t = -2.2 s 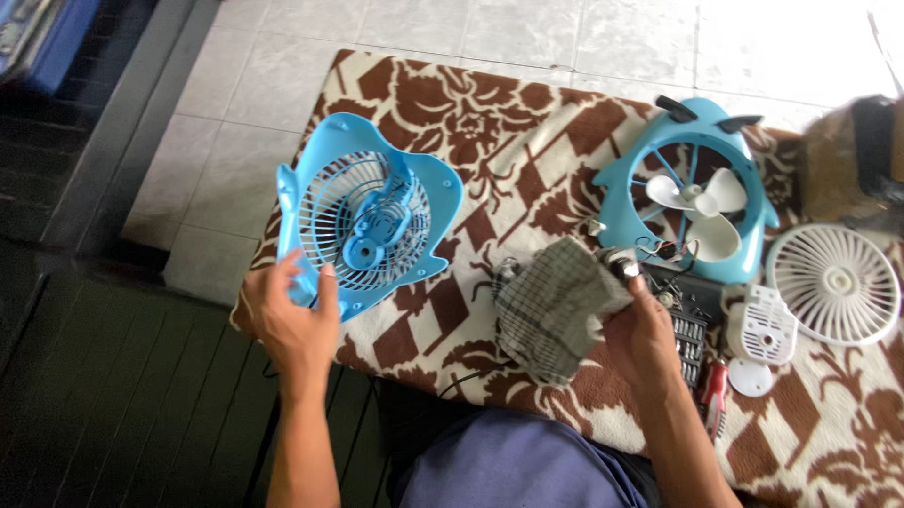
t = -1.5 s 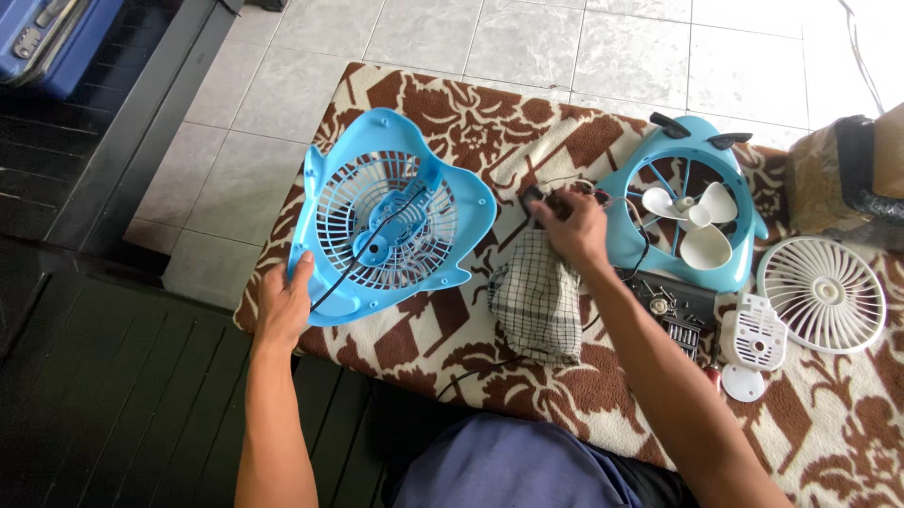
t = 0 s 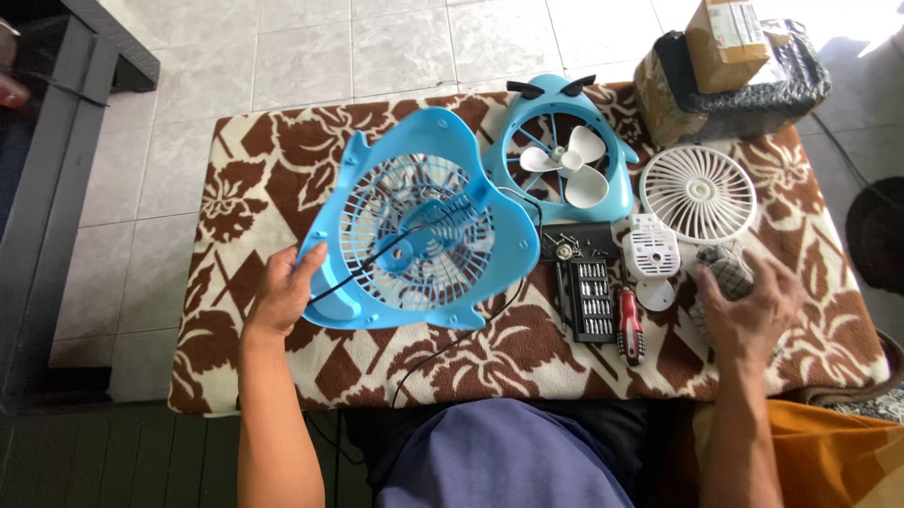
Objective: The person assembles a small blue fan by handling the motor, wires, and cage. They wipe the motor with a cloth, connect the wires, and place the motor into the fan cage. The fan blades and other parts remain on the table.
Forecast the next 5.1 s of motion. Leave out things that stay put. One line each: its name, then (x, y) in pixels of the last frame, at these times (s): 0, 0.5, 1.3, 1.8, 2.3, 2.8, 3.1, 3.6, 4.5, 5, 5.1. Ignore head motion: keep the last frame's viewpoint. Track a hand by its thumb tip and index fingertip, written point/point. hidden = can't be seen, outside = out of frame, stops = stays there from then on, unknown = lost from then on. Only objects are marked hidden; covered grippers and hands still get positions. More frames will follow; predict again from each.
blue fan rear cage: (417, 226) (395, 265) (387, 275) (421, 276) (379, 273) (391, 268) (388, 278) (345, 270) (339, 277) stops
checkered cloth: (723, 289) (747, 307) stops
black power cord: (360, 268) (354, 295) (588, 228) (540, 250) (598, 223) (619, 247) (603, 236) (604, 250) (678, 258) stops
left hand: (321, 246)/(327, 265) (289, 288)/(306, 292) (280, 285)/(298, 285) (317, 272)/(332, 277) (279, 282)/(292, 288) (288, 277)/(299, 288) (285, 279)/(304, 283) (257, 283)/(268, 291) (255, 279)/(203, 262) (432, 377)/(445, 355) (450, 355)/(454, 326)
right hand: (705, 277)/(747, 262) (472, 248)/(456, 193) (710, 246)/(702, 222) (513, 251)/(511, 243) (688, 232)/(686, 227) (503, 254)/(492, 207) (490, 236)/(480, 230) (586, 252)/(593, 245) (437, 222)/(448, 168) (486, 210)/(483, 197) (518, 242)/(503, 220)

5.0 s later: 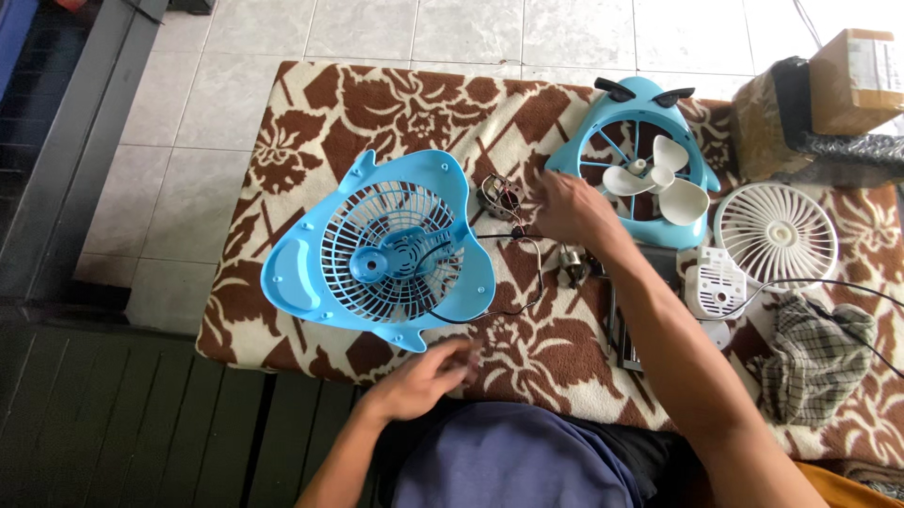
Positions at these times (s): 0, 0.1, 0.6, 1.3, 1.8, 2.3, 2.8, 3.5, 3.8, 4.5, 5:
blue fan rear cage: (384, 251) (384, 251) (384, 251) (388, 247) (378, 249) (453, 151) (470, 145) (475, 146) (475, 144) (478, 166) (478, 248)
fan motor with wires: (499, 196) (499, 196) (499, 196) (503, 199) (520, 233) (527, 277) (473, 275) (464, 281) (464, 283) (412, 275) (434, 232)
black power cord: (749, 294) (751, 295) (709, 266) (734, 268) stops
left hand: (466, 373)/(481, 352) (485, 353)/(492, 323) (528, 271)/(505, 230) (517, 308)/(496, 263) (404, 309)/(425, 298) (445, 214)/(455, 215) (423, 206)/(434, 211) (450, 312)/(422, 259) (476, 307)/(444, 247) (429, 289)/(395, 234) (445, 259)/(414, 196)
right hand: (544, 210)/(540, 195) (570, 248)/(556, 222) (554, 179)/(568, 179) (493, 231)/(514, 179) (512, 255)/(538, 223) (514, 300)/(537, 259) (460, 296)/(497, 260) (527, 229)/(533, 221) (525, 194)/(524, 198) (510, 234)/(508, 221) (492, 326)/(483, 321)

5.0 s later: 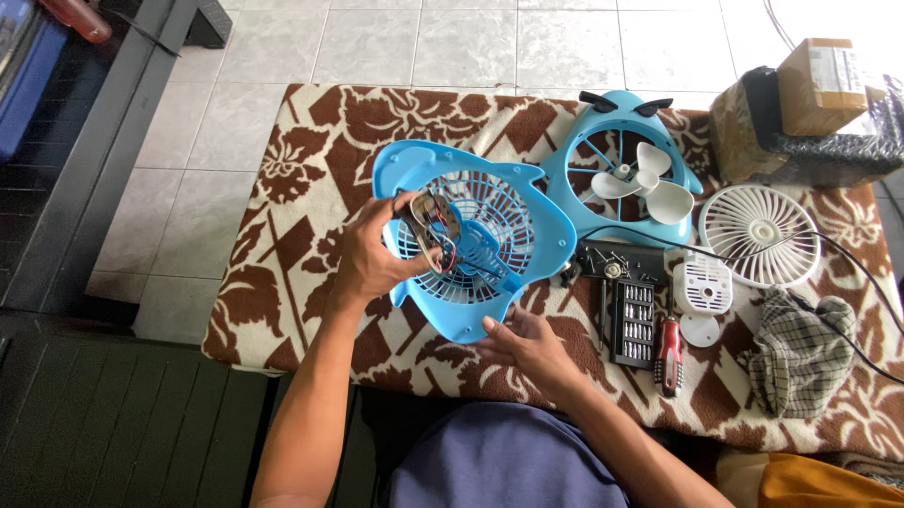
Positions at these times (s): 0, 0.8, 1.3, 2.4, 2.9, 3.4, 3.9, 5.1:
blue fan rear cage: (470, 237) (475, 219) (475, 219) (475, 219) (475, 219) (475, 219) (475, 219) (480, 245)
fan motor with wires: (431, 229) (420, 251) (437, 258) (434, 247) (442, 241) (457, 242) (481, 240) (523, 262)
black power cord: (692, 248) (668, 238) (665, 254) (688, 225) (690, 221) (705, 211) stops
left hand: (441, 254)/(412, 196) (431, 271)/(406, 221) (438, 282)/(424, 227) (426, 277)/(432, 215) (424, 255)/(420, 237) (445, 209)/(455, 240) (466, 208)/(491, 242) (410, 255)/(417, 253)
right hand: (487, 320)/(479, 317) (550, 265)/(545, 265) (632, 258)/(637, 259) (537, 275)/(537, 275) (572, 274)/(573, 269) (483, 250)/(493, 225) (463, 272)/(498, 206) (503, 289)/(536, 236)

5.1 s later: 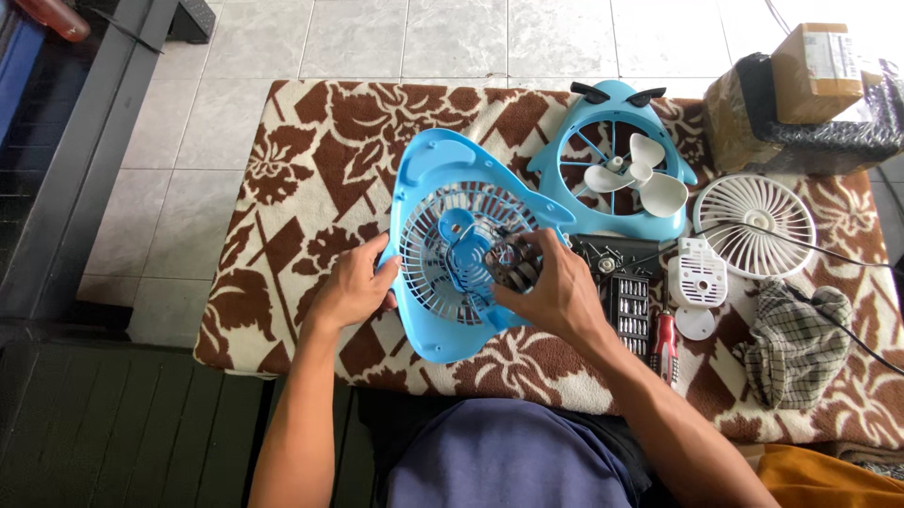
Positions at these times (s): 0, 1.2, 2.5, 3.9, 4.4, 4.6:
blue fan rear cage: (469, 248) (497, 258) stops
fan motor with wires: (514, 262) (551, 276) (544, 278) stops
left hand: (399, 257)/(406, 255) (472, 284)/(482, 244) (474, 286)/(481, 273) (491, 275)/(486, 310) (490, 284)/(477, 311) (482, 280)/(490, 302)
right hand: (495, 291)/(528, 235) (526, 298)/(568, 256) (519, 303)/(558, 255) stops

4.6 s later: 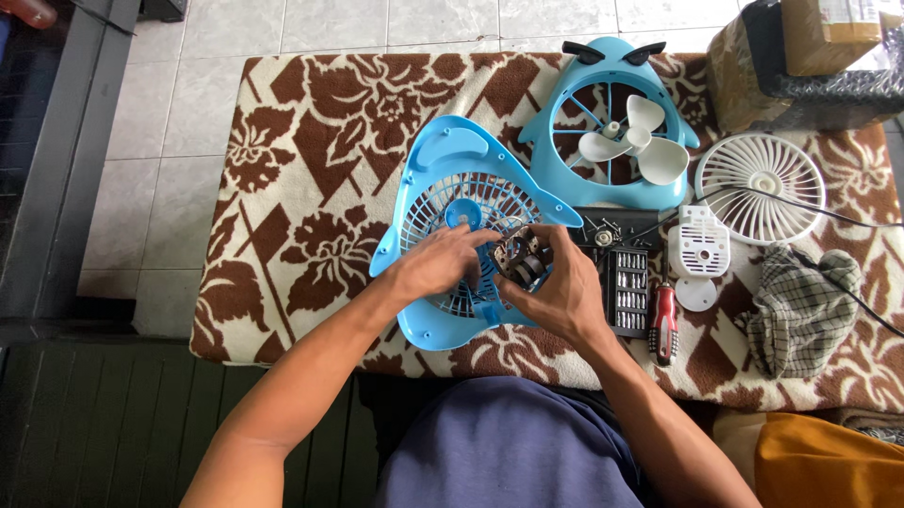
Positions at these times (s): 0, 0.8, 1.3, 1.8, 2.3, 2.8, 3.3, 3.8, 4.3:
left hand: (467, 261)/(476, 283) (486, 269)/(491, 241) (461, 250)/(480, 260) (478, 247)/(482, 224) (469, 250)/(465, 240) (446, 249)/(454, 249) (451, 256)/(458, 234) (443, 230)/(469, 240) (438, 233)/(461, 234)

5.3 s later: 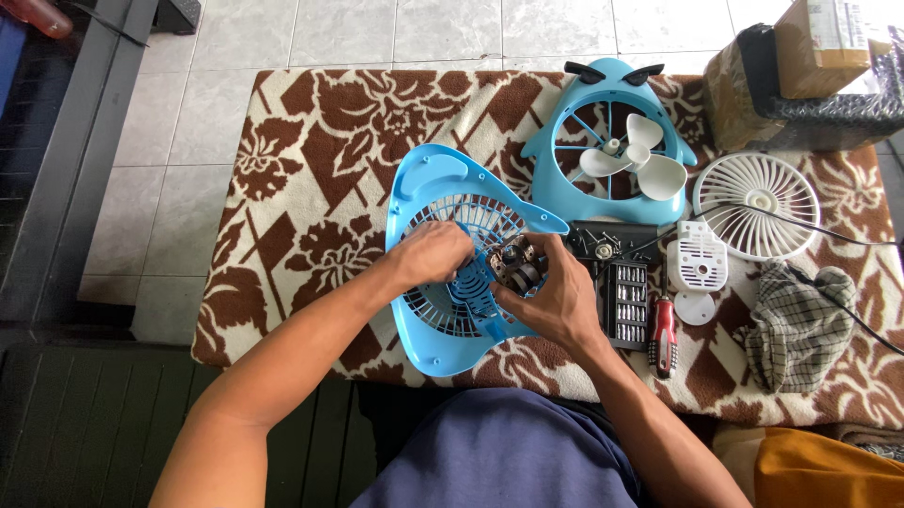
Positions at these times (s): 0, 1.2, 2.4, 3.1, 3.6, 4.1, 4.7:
blue fan rear cage: (463, 262) (463, 262) (459, 269) (483, 267) stops
fan motor with wires: (518, 264) (516, 263) (503, 218) (517, 207) (528, 197) (532, 201) (537, 206)
left hand: (443, 267)/(448, 265) (445, 289)/(450, 270) (408, 255)/(388, 259) (485, 258)/(503, 213) (483, 232)/(493, 202) (470, 224)/(486, 211) (467, 224)/(483, 217)
right hand: (495, 291)/(529, 238) (493, 290)/(529, 237) (484, 241)/(502, 193) (511, 240)/(514, 176) (512, 222)/(541, 169) (511, 229)/(551, 171) (515, 233)/(553, 176)

